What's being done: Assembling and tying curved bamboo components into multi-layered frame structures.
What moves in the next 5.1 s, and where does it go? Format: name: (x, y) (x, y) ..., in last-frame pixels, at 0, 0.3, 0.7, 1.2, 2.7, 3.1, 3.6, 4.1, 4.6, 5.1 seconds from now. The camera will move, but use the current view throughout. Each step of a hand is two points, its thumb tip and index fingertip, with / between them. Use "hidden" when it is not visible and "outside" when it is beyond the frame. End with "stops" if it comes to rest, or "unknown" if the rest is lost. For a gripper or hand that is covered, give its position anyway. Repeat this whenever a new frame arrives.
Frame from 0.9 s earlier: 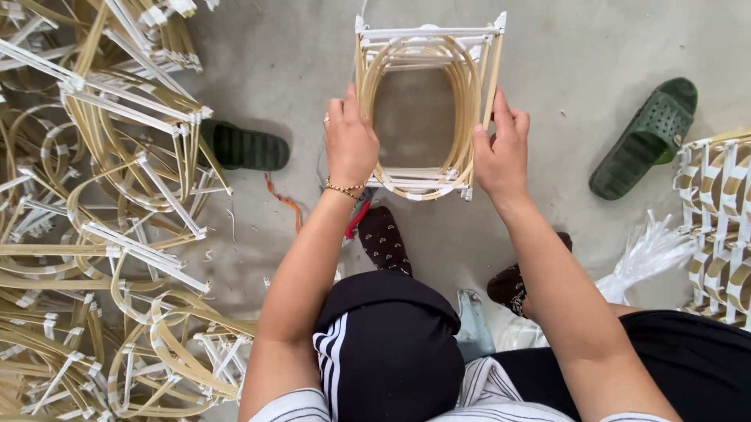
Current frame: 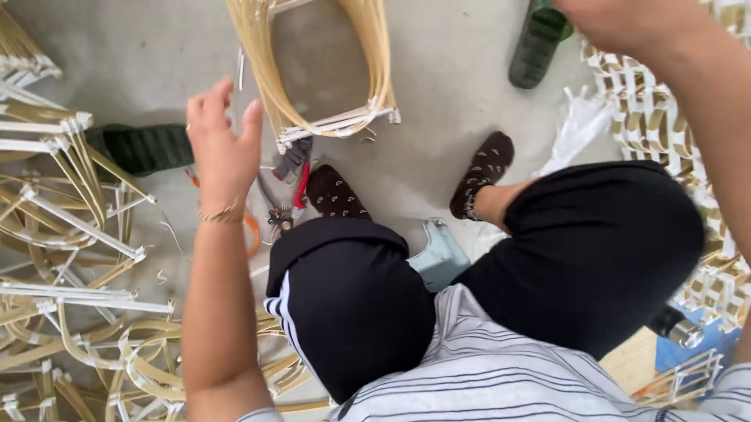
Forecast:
stack of curved bamboo frames: (319, 56) (319, 56) (319, 56) (319, 56) (357, 103) (369, 94) (399, 54) stops
bundle of white plastic strings: (556, 158) (555, 192) (537, 175) (556, 159) (519, 172) stops
single white plastic string: hidden hidden hidden hidden (425, 61) (442, 75) (466, 73) (441, 68) (455, 87) (463, 70)
left hand: (258, 110)/(230, 83) (238, 190)/(225, 170) (279, 196)/(265, 171) (308, 168)/(294, 140) (411, 95)/(411, 100) (410, 96)/(407, 99) (386, 117)/(387, 115) (354, 92)/(350, 89) (437, 95)/(429, 97) (430, 83)/(422, 85)

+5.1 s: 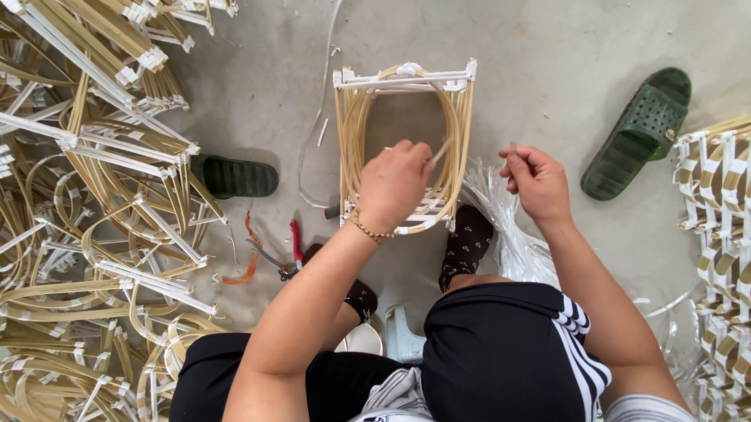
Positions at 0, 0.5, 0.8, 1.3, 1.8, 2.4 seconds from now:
stack of curved bamboo frames: (404, 145) (382, 150) (377, 152) (355, 163) stops
single white plastic string: (469, 152) (453, 166) (450, 168) (436, 175) (434, 169) (444, 152)
left hand: (433, 163)/(426, 162) (364, 131)/(330, 106) (332, 140)/(317, 117) (418, 178)/(426, 158) (414, 160)/(420, 156) (422, 154)/(425, 154)
right hand: (508, 153)/(499, 152) (441, 165)/(432, 155) (436, 165)/(428, 154) (432, 180)/(420, 173) (421, 168)/(421, 159) (475, 139)/(466, 142)

